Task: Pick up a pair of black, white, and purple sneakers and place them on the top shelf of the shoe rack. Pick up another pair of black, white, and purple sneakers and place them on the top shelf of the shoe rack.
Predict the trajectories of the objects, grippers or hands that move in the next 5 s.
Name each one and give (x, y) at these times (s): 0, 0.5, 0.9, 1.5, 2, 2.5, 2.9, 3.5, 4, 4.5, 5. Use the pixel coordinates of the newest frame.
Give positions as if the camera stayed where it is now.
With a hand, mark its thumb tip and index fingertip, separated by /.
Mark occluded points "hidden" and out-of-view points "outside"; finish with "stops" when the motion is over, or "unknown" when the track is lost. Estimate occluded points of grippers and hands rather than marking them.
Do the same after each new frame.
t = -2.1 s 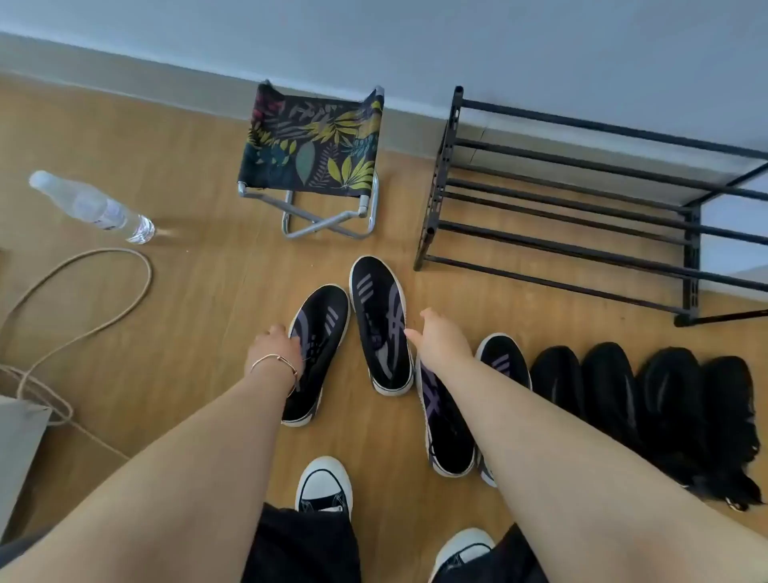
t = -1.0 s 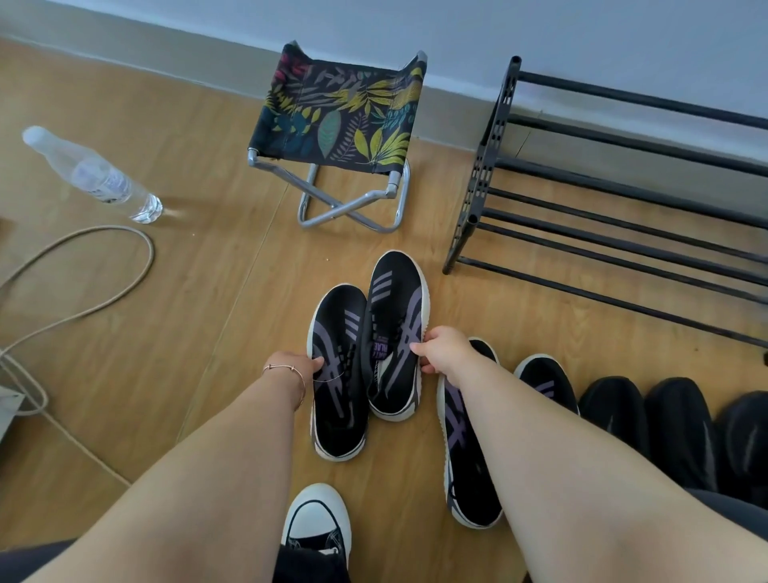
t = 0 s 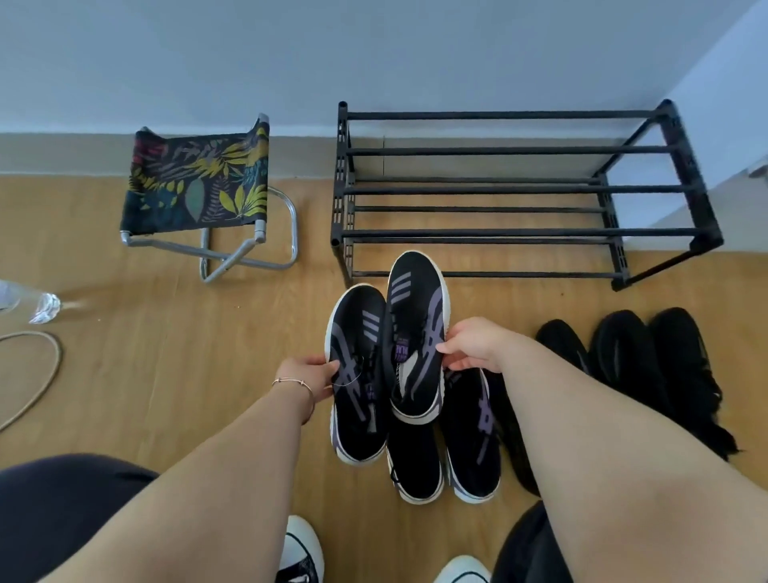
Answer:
black, white and purple sneaker: (358, 373) (390, 307) (392, 305) (391, 305) (392, 246) (389, 236) (387, 228) stops
black, white and purple sneaker: (416, 337) (448, 297) (450, 300) (450, 301) (442, 248) (441, 239) (439, 227) stops
black, white and purple sneaker: (415, 451) (415, 451) (415, 451) (415, 451) (415, 451) (415, 451) (415, 451) (415, 451) (415, 451) (415, 451) (403, 412)
black, white and purple sneaker: (470, 430) (470, 430) (470, 430) (470, 430) (470, 430) (470, 430) (470, 430) (470, 430) (470, 430) (470, 430) (460, 413)
left hand: (339, 367)/(329, 362) (371, 300)/(368, 297) (376, 297)/(373, 304) (399, 358)/(371, 342) (392, 287)/(374, 277) (389, 284)/(368, 272) (392, 280)/(376, 272) (388, 272)/(370, 259) (406, 323)/(386, 289) (417, 398)/(381, 366) (412, 413)/(387, 435)
right hand: (438, 351)/(434, 347) (471, 302)/(470, 302) (471, 309)/(472, 302) (454, 366)/(472, 321) (444, 304)/(458, 272) (435, 298)/(453, 264) (439, 283)/(453, 248) (438, 278)/(456, 243) (442, 332)/(448, 295) (466, 395)/(478, 361) (473, 414)/(485, 406)

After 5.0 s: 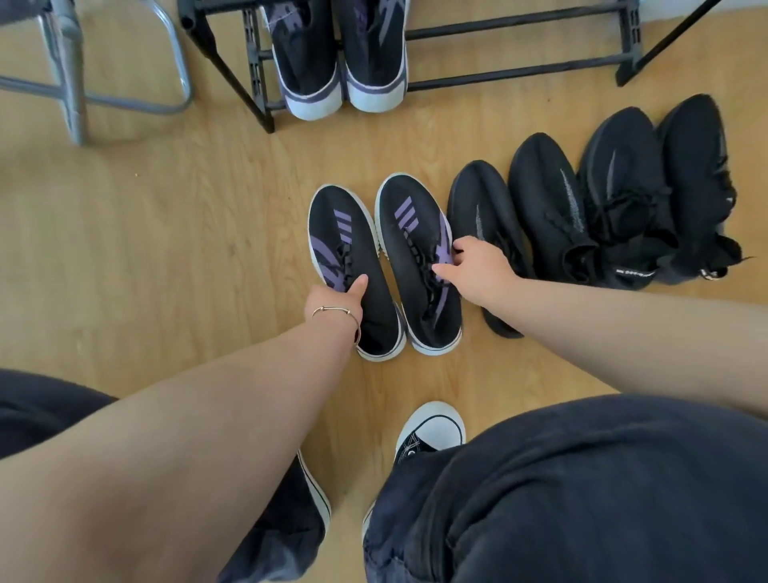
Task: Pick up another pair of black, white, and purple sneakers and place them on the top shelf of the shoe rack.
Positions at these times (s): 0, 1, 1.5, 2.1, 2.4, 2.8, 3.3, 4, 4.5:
black, white and purple sneaker: (354, 272) (310, 190) (239, 11) outside outside outside outside outside outside
black, white and purple sneaker: (419, 263) (405, 178) (382, 23) outside outside outside outside outside outside
left hand: (364, 271)/(342, 300) (304, 208)/(287, 224) (224, 30)/(213, 60) outside outside outside (270, 0)/outside outside outside
right hand: (434, 263)/(450, 254) (447, 188)/(446, 168) (429, 43)/(429, 26) outside outside (357, 19)/outside (354, 36)/outside outside outside

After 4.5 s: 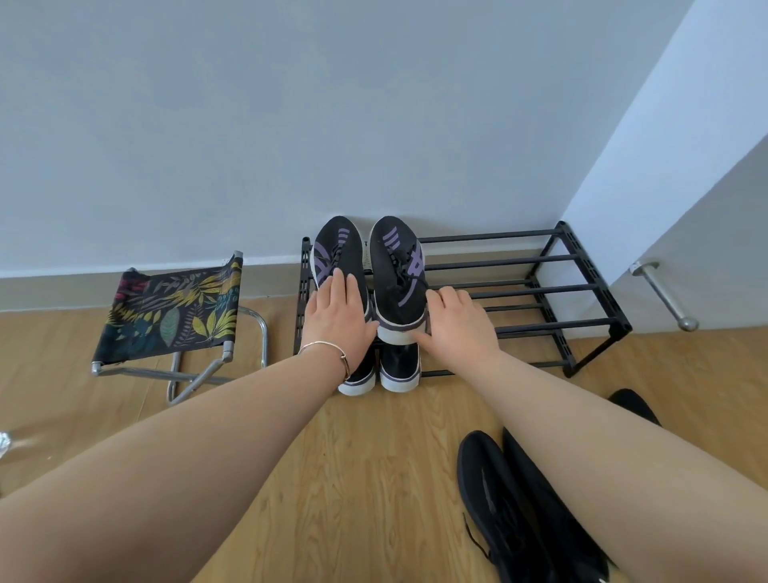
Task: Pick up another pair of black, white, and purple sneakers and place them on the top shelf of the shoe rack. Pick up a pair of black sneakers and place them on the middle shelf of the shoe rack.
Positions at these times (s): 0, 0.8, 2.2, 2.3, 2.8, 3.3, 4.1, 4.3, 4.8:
black sneaker: (502, 511) (502, 511) (470, 472) (467, 452) (497, 418) (476, 400) (471, 390) (469, 391) (469, 383)
black sneaker: (554, 511) (554, 511) (528, 471) (528, 452) (562, 421) (532, 404) (520, 396) (519, 395) (520, 388)
left hand: (377, 315)/(347, 270) (491, 418)/(471, 371) (467, 475)/(456, 486) (461, 459)/(453, 466) (486, 427)/(479, 425) (468, 402)/(466, 405) (483, 422)/(443, 419) (497, 461)/(455, 433) (487, 440)/(459, 426)
right hand: (412, 327)/(430, 303) (538, 437)/(558, 414) (542, 481)/(562, 478) (540, 464)/(562, 460) (579, 435)/(600, 426) (545, 412)/(559, 404) (540, 467)/(549, 426) (525, 468)/(540, 427) (532, 440)/(544, 412)

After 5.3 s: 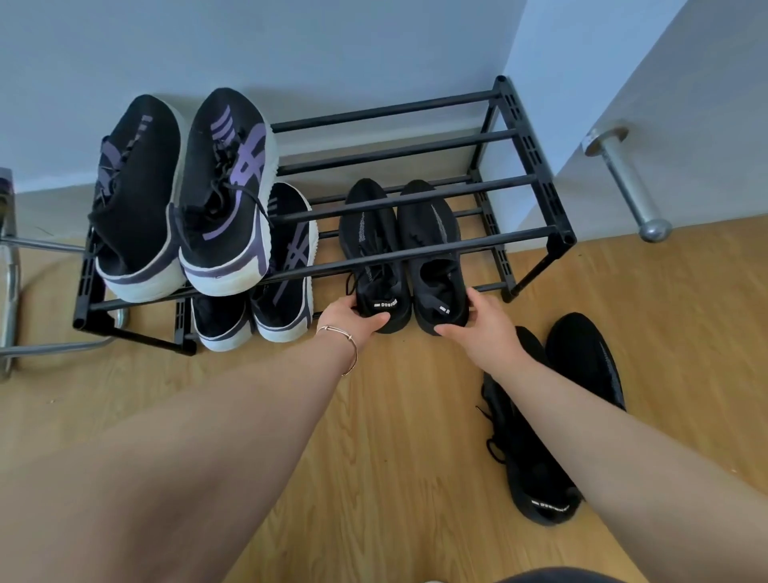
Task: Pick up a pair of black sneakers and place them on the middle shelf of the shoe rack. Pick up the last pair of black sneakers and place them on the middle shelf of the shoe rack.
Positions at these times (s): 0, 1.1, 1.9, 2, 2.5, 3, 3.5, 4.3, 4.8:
black sneaker: (373, 256) (367, 233) stops
black sneaker: (432, 257) (425, 232) stops
black sneaker: (530, 439) (530, 439) (530, 439) (530, 439) (530, 439) (536, 425) (526, 416) (484, 400) (435, 374)
black sneaker: (586, 367) (586, 367) (586, 367) (586, 367) (586, 367) (745, 467) (728, 463) (682, 549) outside
left hand: (388, 314)/(374, 305) (371, 315)/(347, 271) (410, 351)/(384, 305) (427, 362)/(398, 314) (514, 400)/(471, 373) (530, 434)/(503, 440) (526, 422)/(478, 413) (465, 408)/(446, 387) (414, 386)/(401, 364)
right hand: (435, 324)/(453, 287) (435, 312)/(455, 270) (525, 392)/(562, 311) (545, 393)/(584, 320) (599, 414)/(632, 364) (600, 425)/(618, 432) (606, 434)/(610, 435) (564, 459)/(572, 452) (536, 445)/(551, 439)

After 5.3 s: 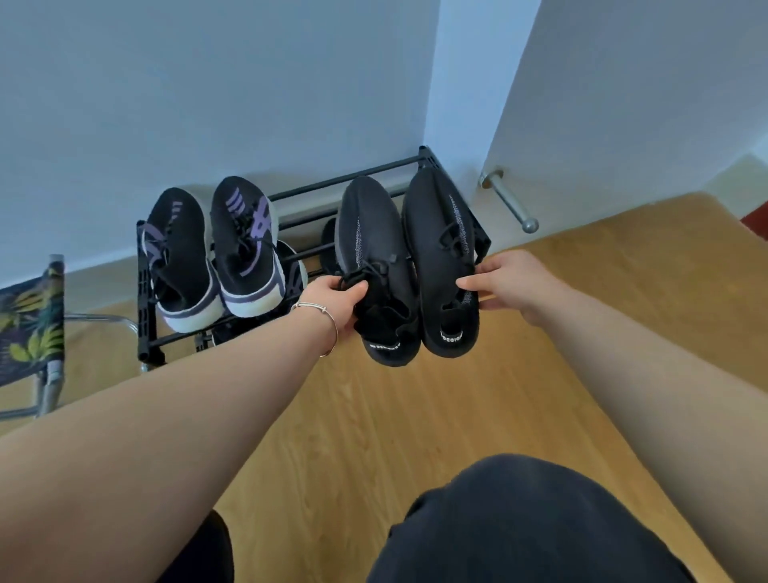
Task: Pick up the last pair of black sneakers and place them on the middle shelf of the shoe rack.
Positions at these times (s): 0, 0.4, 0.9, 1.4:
black sneaker: (377, 270) (363, 257) (368, 252) (365, 250)
black sneaker: (440, 261) (430, 231) (440, 223) (438, 222)
left hand: (371, 284)/(366, 289) (353, 251)/(347, 263) (374, 268)/(360, 276) (399, 304)/(335, 269)
right hand: (460, 284)/(464, 279) (433, 246)/(444, 248) (454, 220)/(441, 249) (427, 289)/(438, 243)

